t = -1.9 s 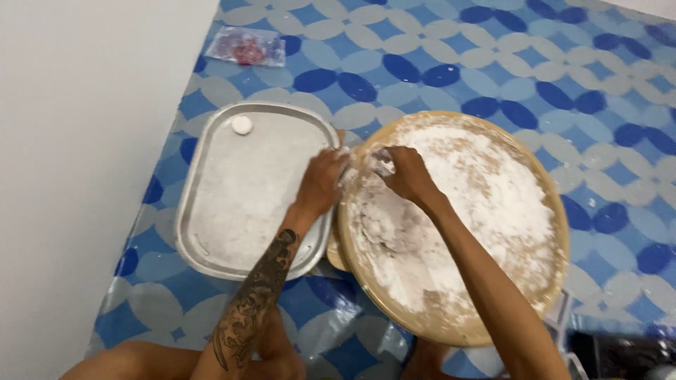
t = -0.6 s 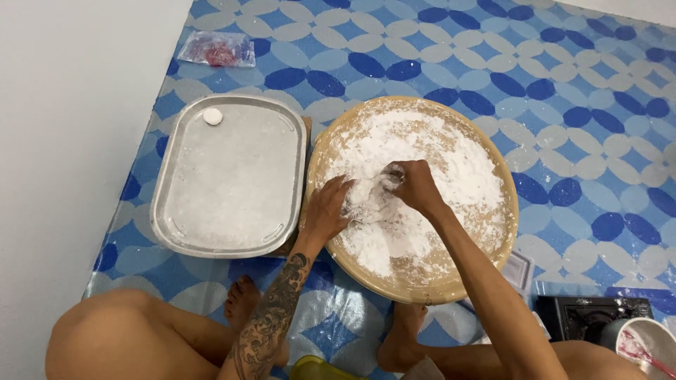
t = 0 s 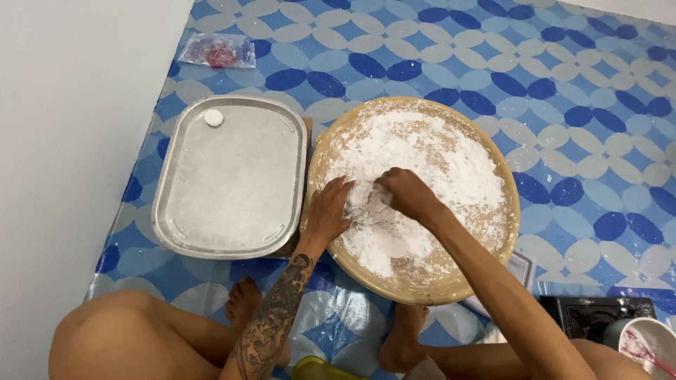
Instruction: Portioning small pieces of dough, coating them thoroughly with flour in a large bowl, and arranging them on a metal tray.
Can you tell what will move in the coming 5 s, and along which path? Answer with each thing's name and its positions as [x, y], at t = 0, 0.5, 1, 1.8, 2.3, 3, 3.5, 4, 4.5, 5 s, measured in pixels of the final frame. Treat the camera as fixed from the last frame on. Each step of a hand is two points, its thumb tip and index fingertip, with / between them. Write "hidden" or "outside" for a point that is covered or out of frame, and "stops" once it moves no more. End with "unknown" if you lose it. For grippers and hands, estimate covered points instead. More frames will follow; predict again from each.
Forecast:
small flour-coated dough piece: hidden [389, 195] [389, 191] [414, 213] [400, 233] [410, 237] [398, 242] [396, 241] [400, 246] [394, 249]
left hand: [346, 223]/[352, 186] [347, 223]/[352, 186] [348, 220]/[352, 184] [351, 221]/[352, 184] [360, 224]/[354, 173] [350, 218]/[338, 178] [355, 223]/[348, 183] [354, 224]/[347, 185] [355, 224]/[349, 184] [350, 221]/[344, 183]
right hand: [385, 202]/[378, 187] [392, 204]/[378, 178] [392, 199]/[384, 182] [408, 230]/[405, 192] [414, 249]/[397, 229] [411, 249]/[412, 217] [417, 260]/[396, 243] [413, 248]/[401, 234] [411, 261]/[402, 234] [391, 262]/[392, 243]

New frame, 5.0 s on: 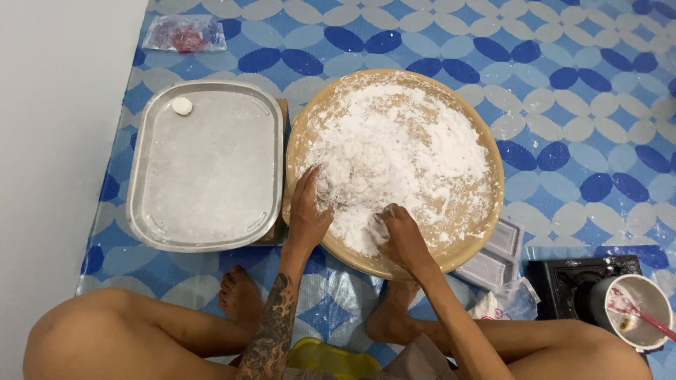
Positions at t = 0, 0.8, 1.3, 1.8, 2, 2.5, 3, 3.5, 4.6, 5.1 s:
small flour-coated dough piece: [379, 227] [379, 223] [386, 222] [381, 226] [378, 225] [381, 220] [385, 226] [384, 216] [371, 199] [366, 203]
left hand: [330, 203]/[320, 164] [333, 206]/[322, 165] [328, 204]/[319, 164] [329, 207]/[320, 167] [329, 207]/[320, 168] [329, 209]/[321, 167] [328, 207]/[319, 171] [341, 212]/[337, 178] [357, 206]/[362, 192] [344, 220]/[347, 211]
right hand: [377, 240]/[377, 221] [394, 234]/[382, 218] [402, 236]/[388, 221] [397, 234]/[382, 222] [391, 237]/[380, 211] [395, 239]/[379, 229] [394, 238]/[384, 219] [386, 228]/[384, 208] [371, 210]/[382, 192] [370, 212]/[377, 200]

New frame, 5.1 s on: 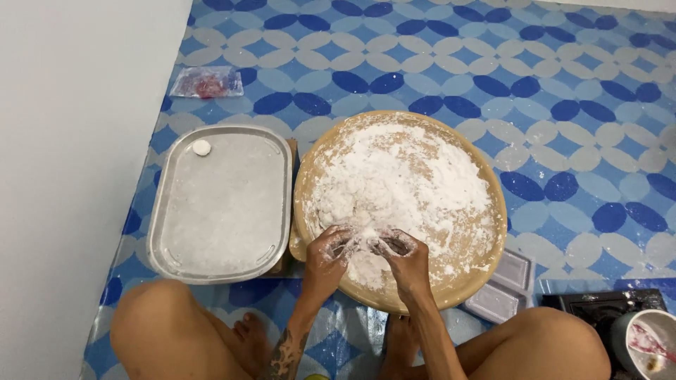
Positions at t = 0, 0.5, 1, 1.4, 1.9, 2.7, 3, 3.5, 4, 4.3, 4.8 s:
left hand: [348, 252]/[351, 243] [338, 252]/[339, 241] [347, 248]/[346, 237] [346, 248]/[347, 238] [344, 246]/[346, 238] [338, 250]/[338, 238] [336, 249]/[341, 237] [342, 252]/[336, 232] [348, 246]/[347, 229] [347, 245]/[347, 235] [344, 253]/[345, 234]
right hand: [373, 244]/[380, 233] [362, 246]/[369, 233] [365, 242]/[373, 233] [362, 242]/[368, 234] [362, 242]/[374, 228] [361, 244]/[365, 234] [361, 244]/[369, 233] [365, 244]/[376, 234] [367, 242]/[376, 232] stops

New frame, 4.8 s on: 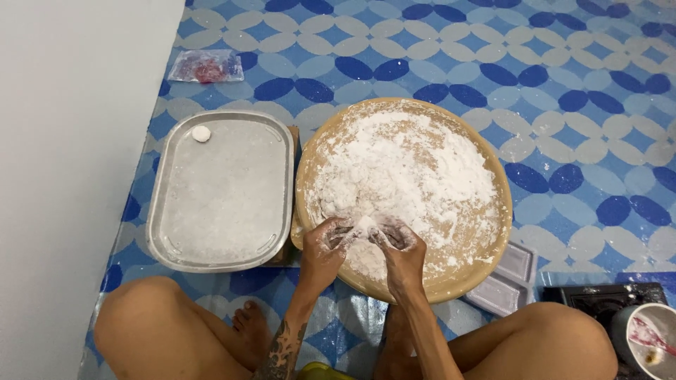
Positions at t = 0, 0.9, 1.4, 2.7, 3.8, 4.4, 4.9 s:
small flour-coated dough piece: [365, 225] [366, 226] [363, 228] [366, 227] [345, 223] [360, 232] [359, 229]
left hand: [347, 242]/[348, 223] [344, 236]/[348, 223] [350, 235]/[349, 219] [348, 236]/[351, 215] [333, 220]/[337, 212] [357, 242]/[358, 229] [345, 240]/[355, 219]
right hand: [369, 232]/[381, 219] [367, 231]/[379, 219] [368, 233]/[375, 222] [370, 233]/[379, 224] [407, 216]/[387, 207] [420, 214]/[391, 204] [368, 233]/[369, 223]

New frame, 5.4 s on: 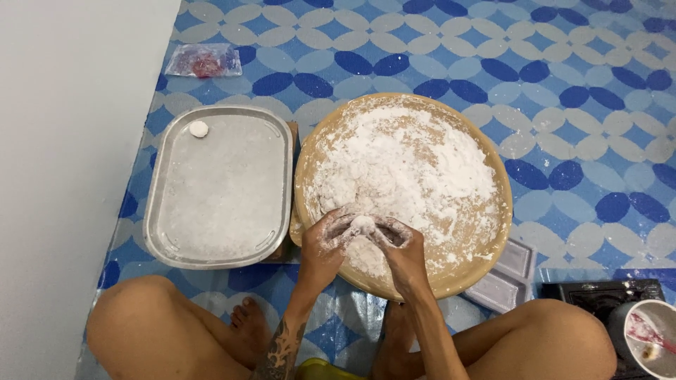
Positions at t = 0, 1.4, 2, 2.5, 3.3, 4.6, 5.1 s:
left hand: [345, 234]/[347, 213] [335, 245]/[344, 219] [340, 233]/[350, 216] [339, 239]/[347, 225] [343, 231]/[347, 218] [348, 228]/[356, 224] [352, 236]/[356, 225]

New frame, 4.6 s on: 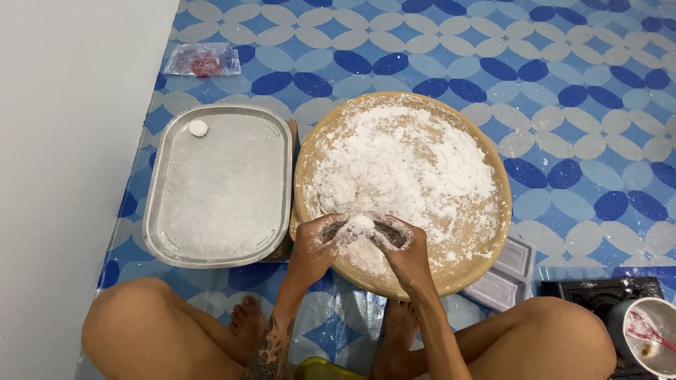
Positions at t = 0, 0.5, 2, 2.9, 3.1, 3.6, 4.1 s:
left hand: [348, 227]/[356, 223] [352, 234]/[356, 223] [342, 227]/[343, 220] [341, 237]/[340, 222] [338, 233]/[342, 218] [353, 233]/[349, 211] [340, 234]/[338, 221]

